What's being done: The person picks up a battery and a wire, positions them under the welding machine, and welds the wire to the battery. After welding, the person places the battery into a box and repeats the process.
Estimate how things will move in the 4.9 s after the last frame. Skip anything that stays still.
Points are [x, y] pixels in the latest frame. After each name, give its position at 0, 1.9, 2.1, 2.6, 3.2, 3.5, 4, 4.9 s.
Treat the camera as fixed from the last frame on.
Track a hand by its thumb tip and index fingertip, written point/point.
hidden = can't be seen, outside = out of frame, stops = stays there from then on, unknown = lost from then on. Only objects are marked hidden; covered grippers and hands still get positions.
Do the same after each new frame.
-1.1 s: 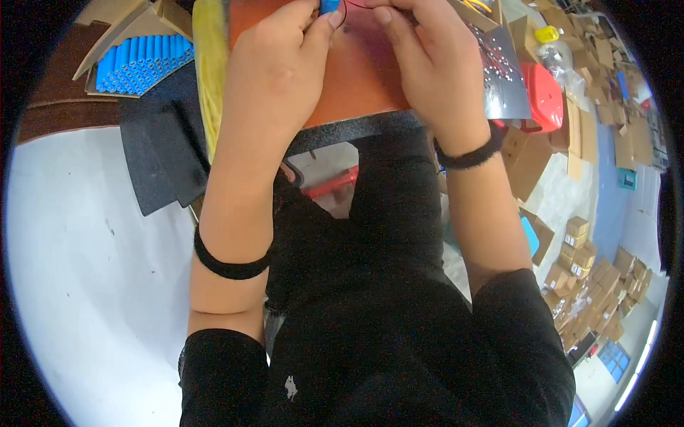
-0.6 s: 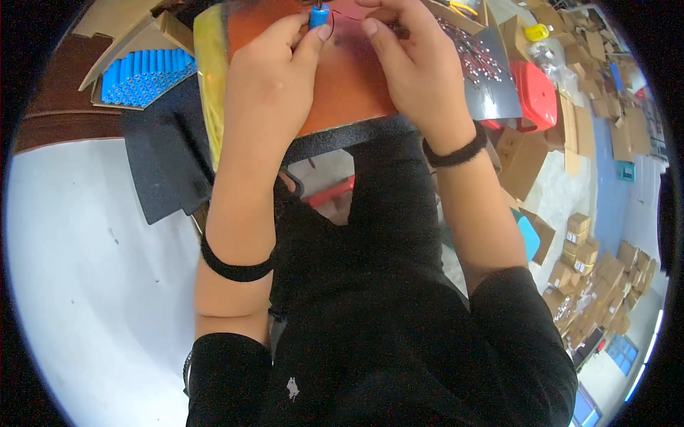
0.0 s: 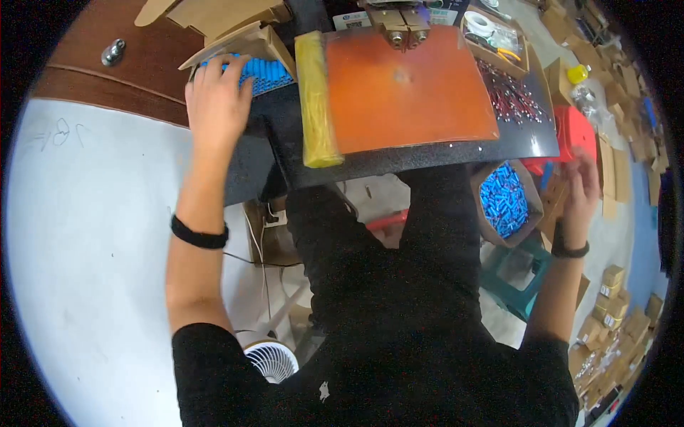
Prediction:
blue cylindrical battery: hidden [406, 78] [399, 81] [393, 75] [393, 62] [398, 61] [398, 61] [399, 69]
red and black wire: hidden hidden hidden hidden [444, 60] [441, 55] [444, 59] [433, 72]
left hand: [248, 73]/[244, 59] [401, 87]/[398, 77] [399, 90]/[397, 77] [397, 85]/[391, 69] [400, 75]/[389, 61] [402, 73]/[390, 61] [403, 75]/[385, 64] [406, 82]/[395, 71]
right hand: [573, 163]/[573, 147] [536, 93]/[535, 87] [531, 85]/[531, 74] [536, 88]/[533, 86] [482, 58]/[473, 65] [488, 59]/[477, 58] [480, 50]/[474, 61] [447, 69]/[449, 64]

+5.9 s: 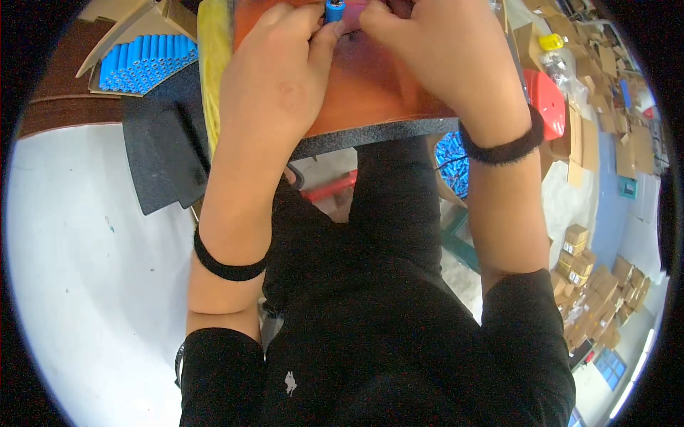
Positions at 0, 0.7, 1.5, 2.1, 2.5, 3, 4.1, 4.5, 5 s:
blue cylindrical battery: [335, 12] [527, 148] hidden hidden hidden hidden hidden hidden hidden
red and black wire: [356, 11] [550, 146] hidden hidden hidden hidden hidden hidden hidden
blue cylindrical battery: hidden hidden hidden [254, 56] [319, 39] [328, 22] [340, 44] [339, 17] [334, 12]
red and black wire: hidden hidden hidden hidden [507, 64] [414, 43] [407, 10] [389, 18] [377, 9]
left hand: [335, 29]/[319, 13] [182, 45]/[170, 35] [133, 71]/[128, 55] [240, 67]/[248, 34] [326, 54]/[309, 28] [332, 37]/[318, 19] [347, 54]/[338, 24] [344, 35]/[330, 18] [341, 28]/[326, 13]
right hand: [379, 2]/outside [556, 140]/[552, 135] [505, 91]/[507, 80] [529, 61]/[525, 57] [537, 84]/[537, 77] [456, 75]/[472, 69] [452, 36]/[449, 31] [430, 21]/[432, 28] [405, 19]/[410, 20]

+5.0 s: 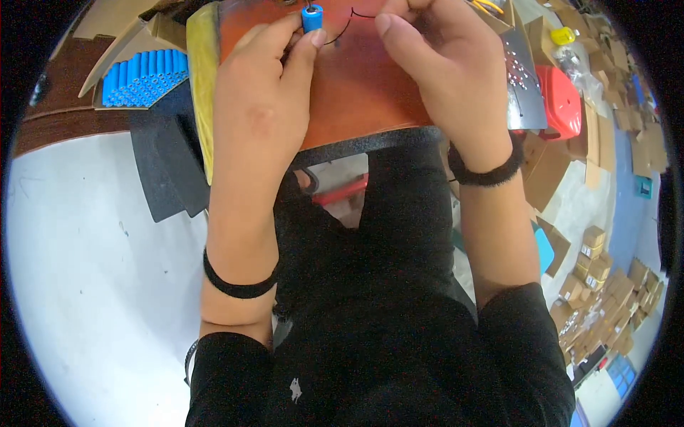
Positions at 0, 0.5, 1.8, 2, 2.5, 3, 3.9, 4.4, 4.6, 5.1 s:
blue cylindrical battery: hidden hidden [186, 108] [277, 109] [300, 78] [305, 71] [309, 65] [314, 59] [270, 63] [355, 268]
red and black wire: hidden hidden hidden [486, 67] [499, 55] [499, 37] [517, 47] [508, 51] [508, 60] [415, 253]
left hand: [320, 37]/[306, 22] [321, 41]/[301, 30] [171, 118]/[171, 90] [257, 116]/[273, 85] [290, 96]/[303, 57] [303, 81]/[313, 48] [311, 77]/[303, 43] [316, 77]/[307, 44] [303, 83]/[297, 60] [397, 269]/[401, 267]
right hand: [383, 20]/[390, 20] [380, 22]/[384, 23] [504, 78]/[508, 75] [500, 73]/[505, 73] [510, 55]/[509, 56] [515, 40]/[507, 30] [546, 38]/[551, 34] [537, 46]/[525, 42] [547, 91]/[537, 76] [502, 210]/[507, 178]

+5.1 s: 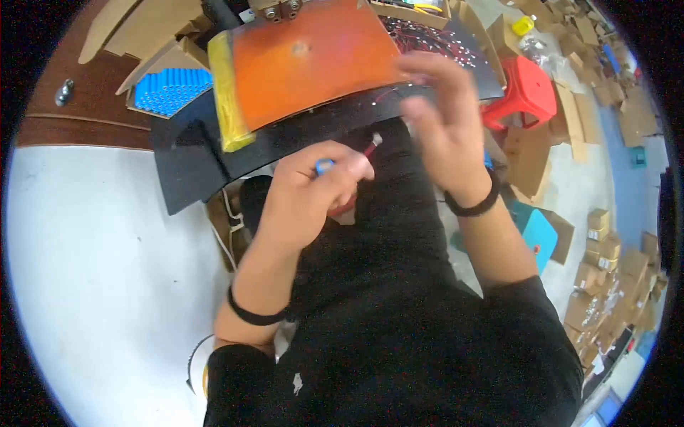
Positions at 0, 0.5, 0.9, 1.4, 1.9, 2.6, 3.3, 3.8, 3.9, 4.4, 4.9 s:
blue cylindrical battery: [325, 168] [348, 181] [282, 62] [296, 40] [294, 39] [288, 60] [301, 39] [305, 35] [307, 34] [305, 35] [289, 31]
red and black wire: [369, 151] [354, 141] [339, 44] [331, 36] [328, 33] [334, 47] [316, 26] [308, 21] [305, 21] [310, 29] hidden
left hand: [356, 160]/[364, 170] [369, 171]/[366, 158] [293, 68]/[287, 52] [311, 48]/[302, 39] [309, 39]/[298, 41] [296, 69]/[288, 58] [314, 46]/[303, 44] [319, 42]/[303, 47] [316, 43]/[299, 47] [313, 44]/[294, 47] [308, 41]/[294, 40]
right hand: [420, 102]/[412, 79] [385, 149]/[370, 148] [368, 57]/[366, 60] [360, 47]/[362, 46] [356, 43]/[358, 41] [367, 30]/[361, 25] [335, 24]/[338, 22] [324, 17]/[323, 12] [320, 17]/[317, 10] [321, 23]/[320, 13] [537, 29]/[495, 1]

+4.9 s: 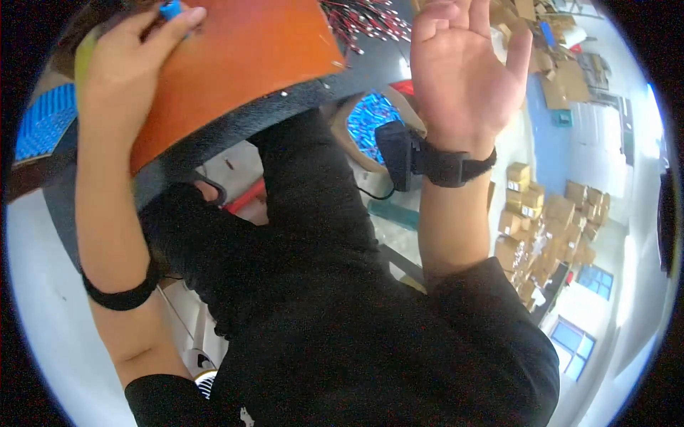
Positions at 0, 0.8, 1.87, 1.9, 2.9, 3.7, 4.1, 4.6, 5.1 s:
blue cylindrical battery: [171, 11] [143, 29] [161, 23] [176, 16] [511, 190] hidden hidden hidden hidden
left hand: [195, 21]/[179, 21] [161, 27]/[148, 26] [183, 20]/[161, 23] [192, 16]/[171, 22] [505, 185]/[521, 174] [139, 243]/[138, 233] unknown
right hand: [533, 30]/outside [609, 324]/[598, 350] [548, 208]/[525, 229] [518, 149]/[498, 170] [333, 162]/[321, 173] [328, 156]/[318, 165] [318, 158]/[306, 166] [310, 156]/[295, 165] [356, 131]/[345, 128]

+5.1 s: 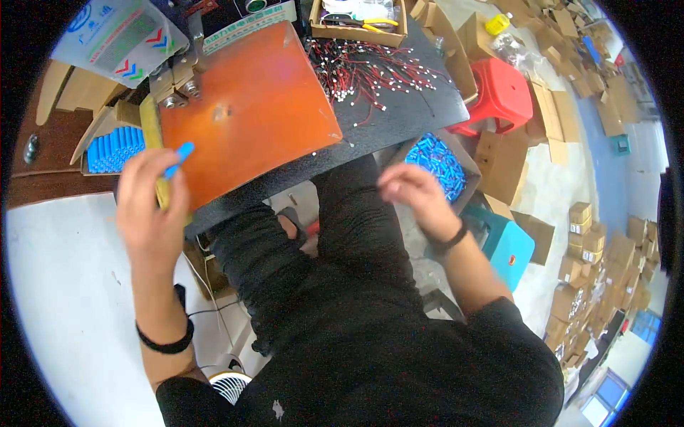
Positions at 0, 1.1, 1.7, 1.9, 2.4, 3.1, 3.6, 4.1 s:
blue cylindrical battery: [178, 159] [226, 124] [215, 111] [219, 105] [219, 106] [223, 98] [221, 99] [221, 114]
red and black wire: hidden [394, 48] [305, 68] [269, 55] [266, 58] [258, 57] [259, 62] [246, 96]
left hand: [166, 173]/[166, 156] [224, 135]/[221, 112] [220, 120]/[213, 107] [222, 116]/[213, 106] [222, 120]/[214, 106] [225, 114]/[215, 102] [222, 112]/[211, 98] [220, 135]/[217, 121]
right hand: [386, 185]/[378, 182] [426, 41]/[417, 30] [370, 47]/[370, 31] [326, 27]/[322, 15] [322, 26]/[316, 16] [310, 20]/[307, 13] [308, 26]/[307, 18] [267, 74]/[262, 59]

